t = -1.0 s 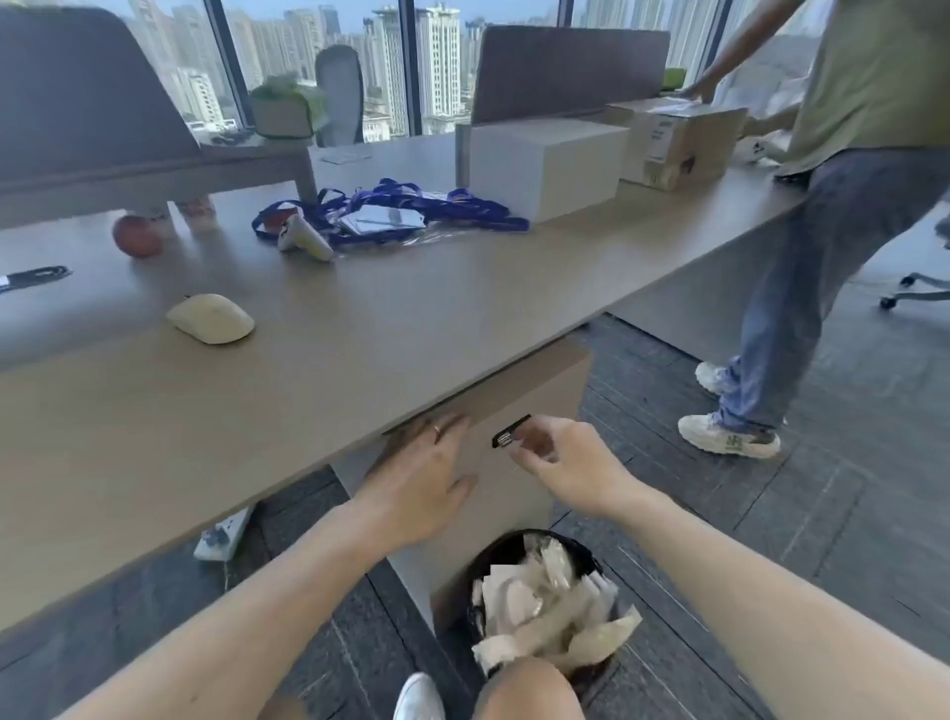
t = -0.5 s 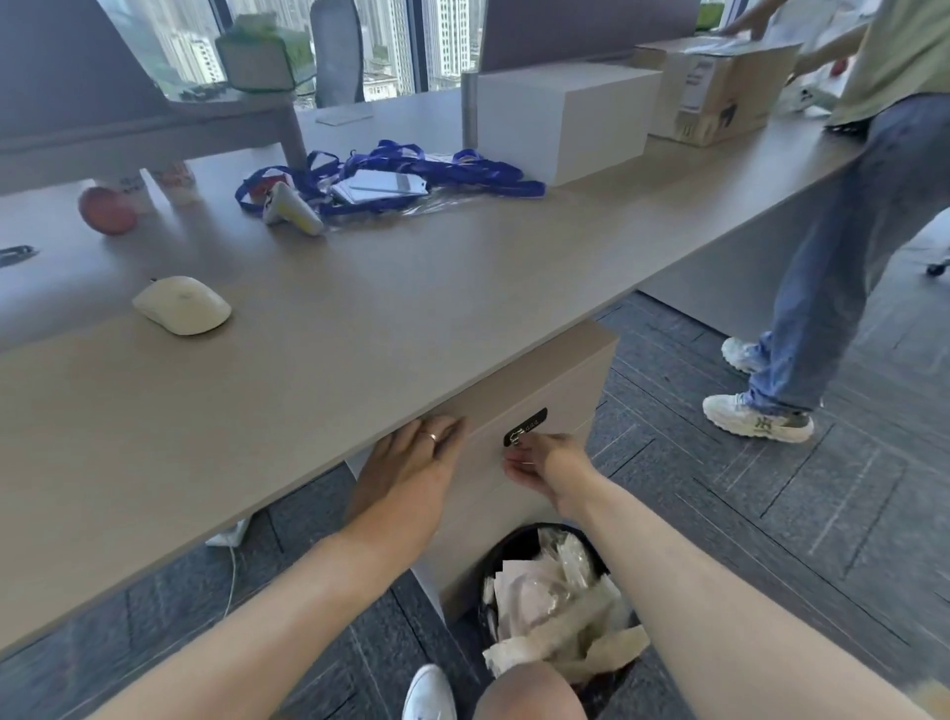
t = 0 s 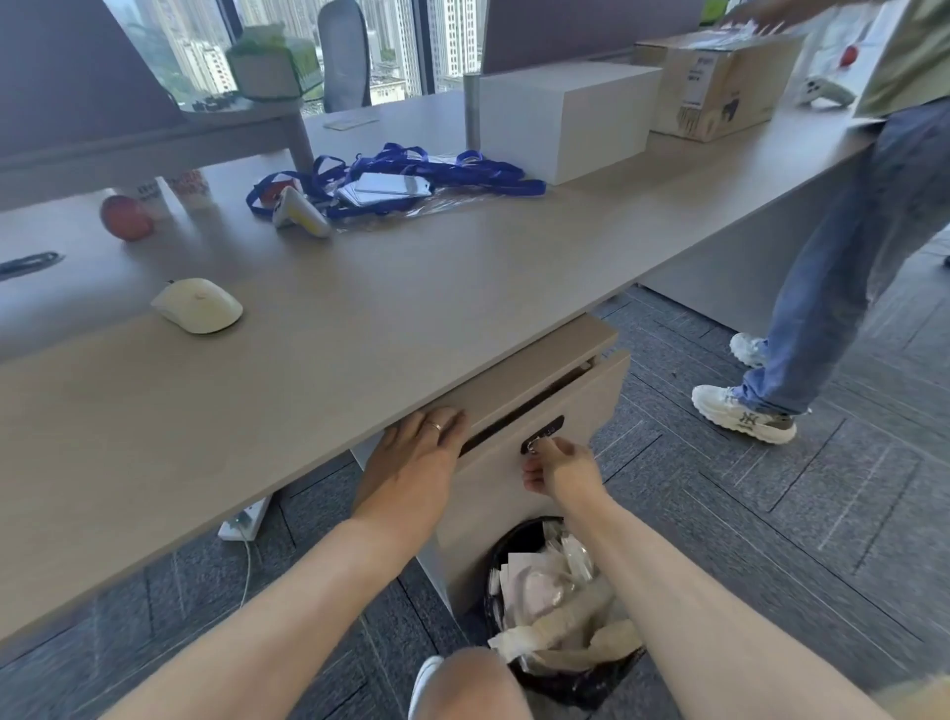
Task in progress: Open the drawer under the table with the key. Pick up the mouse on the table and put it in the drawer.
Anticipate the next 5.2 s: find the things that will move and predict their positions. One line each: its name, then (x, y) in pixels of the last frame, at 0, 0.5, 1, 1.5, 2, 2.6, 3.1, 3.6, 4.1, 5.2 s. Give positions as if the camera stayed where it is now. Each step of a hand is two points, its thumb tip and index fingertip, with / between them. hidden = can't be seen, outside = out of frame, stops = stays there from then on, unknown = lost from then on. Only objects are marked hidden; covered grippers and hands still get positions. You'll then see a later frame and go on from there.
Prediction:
cream computer mouse: (197, 304) (197, 304) (197, 304) (197, 304) (197, 304) (172, 306) (183, 301) (402, 289) (649, 385) (544, 476)
light wooden drawer: (527, 438) (576, 498) (594, 508) (556, 488) stops
small metal key: (531, 445) (633, 543) (673, 582) stops
left hand: (427, 474)/(466, 395) (448, 493)/(460, 410) (455, 495)/(458, 424) (357, 445)/(360, 376) outside outside (6, 392)/outside (228, 383)/(208, 336) (483, 470)/(468, 403) (490, 486)/(460, 408)
right hand: (538, 448)/(532, 456) (642, 540)/(629, 562) (682, 578)/(667, 602) (648, 473)/(676, 461) (173, 341)/(220, 313) (119, 330)/(110, 276) (156, 311)/(139, 280) (386, 313)/(371, 273) (647, 409)/(633, 360) (550, 494)/(529, 467)

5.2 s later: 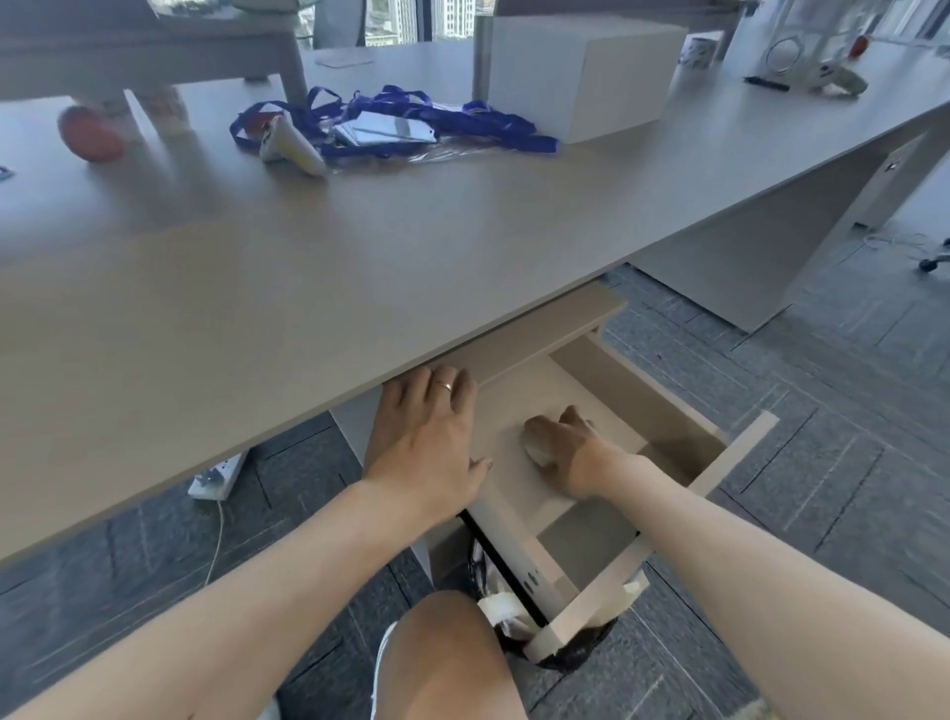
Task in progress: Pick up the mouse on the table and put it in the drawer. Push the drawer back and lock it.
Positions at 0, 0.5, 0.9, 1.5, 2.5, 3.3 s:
cream computer mouse: (543, 444) (550, 447) (551, 444) (576, 475) hidden hidden
light wooden drawer: (594, 475) (594, 475) (594, 475) (596, 484) (526, 406) (514, 394)
left hand: (496, 448)/(466, 366) (492, 449)/(467, 365) (488, 450)/(467, 367) (506, 478)/(453, 383) (455, 445)/(457, 394) (402, 441)/(449, 394)
right hand: (550, 462)/(528, 434) (572, 473)/(534, 424) (551, 467)/(544, 404) (635, 514)/(725, 482) (531, 392)/(569, 377) (508, 412)/(551, 362)

